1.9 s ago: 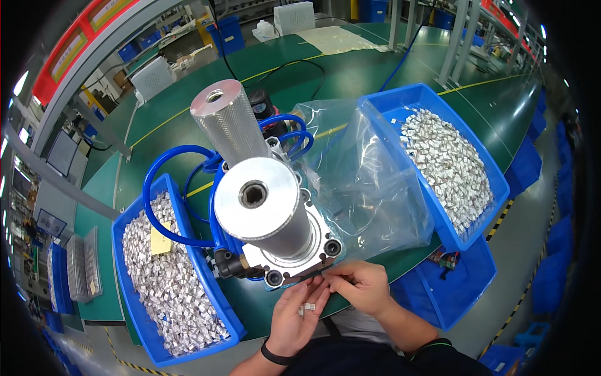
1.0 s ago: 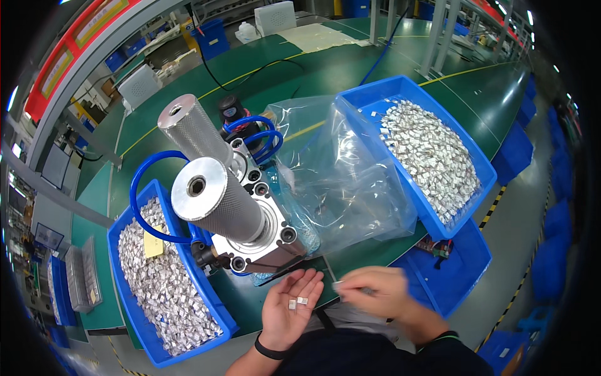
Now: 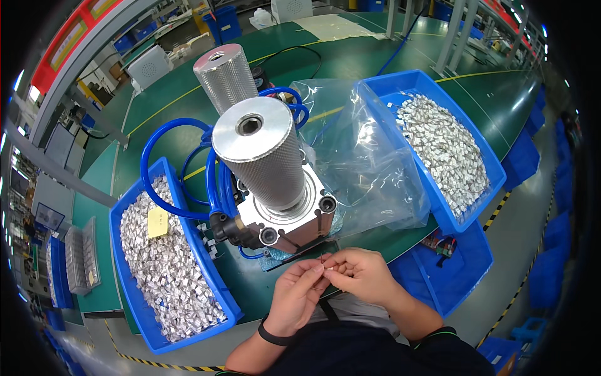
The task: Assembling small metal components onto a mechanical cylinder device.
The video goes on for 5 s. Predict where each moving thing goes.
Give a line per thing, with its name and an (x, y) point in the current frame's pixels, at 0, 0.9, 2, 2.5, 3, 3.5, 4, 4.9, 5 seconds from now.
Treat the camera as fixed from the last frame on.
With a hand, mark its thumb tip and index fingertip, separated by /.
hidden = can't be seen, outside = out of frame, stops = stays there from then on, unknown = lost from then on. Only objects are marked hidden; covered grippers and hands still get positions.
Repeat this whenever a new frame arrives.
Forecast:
small white metal component: (330, 269) (324, 258) (350, 286) hidden hidden hidden hidden hidden hidden
small white metal component: (309, 283) (309, 282) (308, 282) (320, 286) (328, 267) (322, 257) hidden hidden hidden
left hand: (317, 268)/(321, 264) (306, 266)/(315, 265) (300, 264)/(314, 267) (305, 261)/(321, 252) (303, 270)/(314, 264) (312, 265)/(321, 256) (309, 264)/(321, 251) (305, 267)/(317, 256) (303, 267)/(316, 256)
right hand: (329, 273)/(327, 264) (333, 254)/(327, 248) (373, 275)/(368, 263) (326, 289)/(320, 278) (338, 269)/(330, 261) (334, 258)/(325, 255) (336, 261)/(329, 257) (333, 257)/(328, 249) (332, 258)/(327, 250)

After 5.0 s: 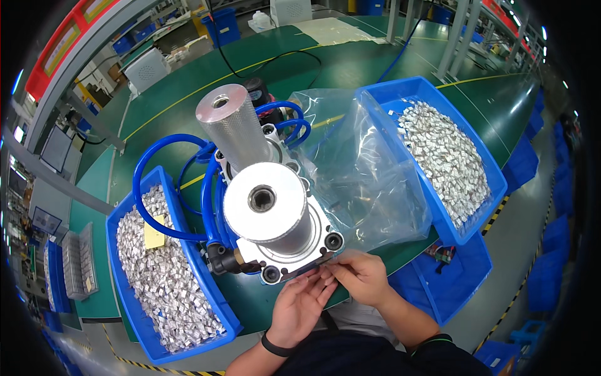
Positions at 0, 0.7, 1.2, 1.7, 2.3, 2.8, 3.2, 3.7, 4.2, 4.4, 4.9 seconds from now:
handful of small metal components: hidden hidden hidden (203, 294) (163, 283) (143, 283) (153, 295) (295, 308) (296, 296) (295, 290) (298, 288)
left hand: (303, 280)/(316, 269) (206, 327)/(197, 312) (230, 310)/(213, 282) (208, 300)/(202, 286) (158, 263)/(163, 263) (133, 259)/(135, 264) (146, 272)/(152, 277) (284, 286)/(303, 282) (286, 274)/(299, 274) (285, 273)/(296, 273) (284, 274)/(293, 271)
right hand: (332, 270)/(327, 262) (374, 296)/(375, 272) (290, 315)/(284, 303) (282, 288)/(278, 281) (284, 290)/(279, 283) (282, 291)/(278, 285) (275, 309)/(271, 292) (285, 316)/(286, 294) (308, 319)/(307, 297) (319, 310)/(313, 296) (340, 277)/(346, 267)

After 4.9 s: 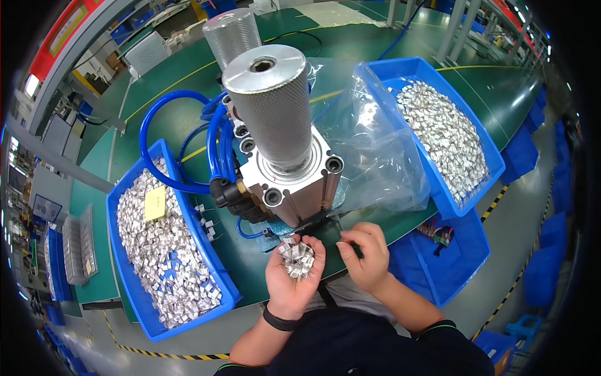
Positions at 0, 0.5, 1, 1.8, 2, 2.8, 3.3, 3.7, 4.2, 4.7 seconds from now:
small white metal component: hidden hidden (321, 240) (322, 239) (328, 242) (333, 254) (329, 237) (321, 231) (320, 230) hidden
left hand: (283, 244)/(291, 240) (287, 244)/(298, 240) (288, 244)/(298, 240) (290, 244)/(301, 241) (291, 244)/(303, 241) (289, 245)/(299, 243) (287, 246)/(299, 244) (287, 248)/(299, 245) (287, 247)/(297, 244) (291, 244)/(302, 241)
right hand: (339, 246)/(344, 235) (322, 267)/(314, 256) (333, 246)/(333, 238) (327, 242)/(327, 238) (332, 239)/(332, 236) (338, 257)/(334, 250) (336, 246)/(334, 237) (329, 238)/(328, 227) (330, 237)/(328, 227) (408, 228)/(411, 215)

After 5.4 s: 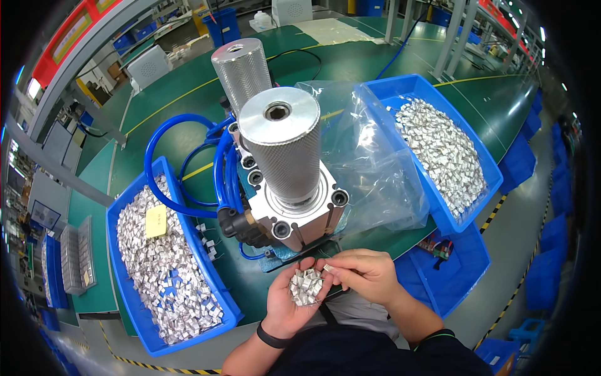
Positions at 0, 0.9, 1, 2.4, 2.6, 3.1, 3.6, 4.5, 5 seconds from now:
small white metal component: (328, 268) (318, 251) (318, 251) hidden hidden hidden hidden hidden hidden
small white metal component: hidden hidden hidden hidden hidden hidden hidden (326, 248) (324, 262)
left hand: (292, 265)/(307, 263) (293, 266)/(308, 264) (293, 266)/(308, 264) (296, 264)/(312, 258) (299, 264)/(316, 257) (297, 262)/(312, 255) (301, 259)/(315, 254) (299, 261)/(312, 256) (311, 260)/(323, 257)
right hand: (335, 274)/(329, 260) (328, 258)/(323, 245) (328, 258)/(323, 245) (322, 269)/(324, 254) (324, 269)/(328, 254) (323, 284)/(322, 270) (329, 280)/(326, 270) (335, 252)/(328, 246) (336, 260)/(327, 257)

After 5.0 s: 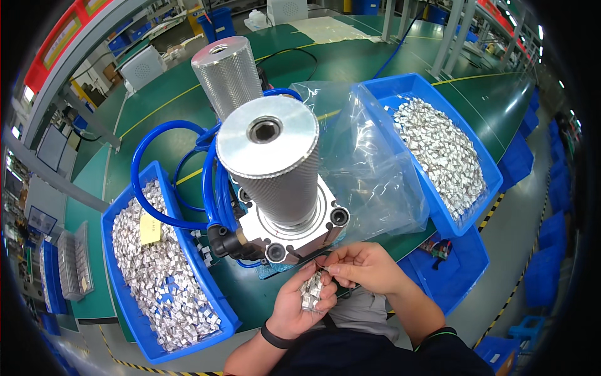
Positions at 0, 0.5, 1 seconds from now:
left hand: (308, 266)/(321, 263) (300, 269)/(308, 263) (299, 270)/(308, 264)

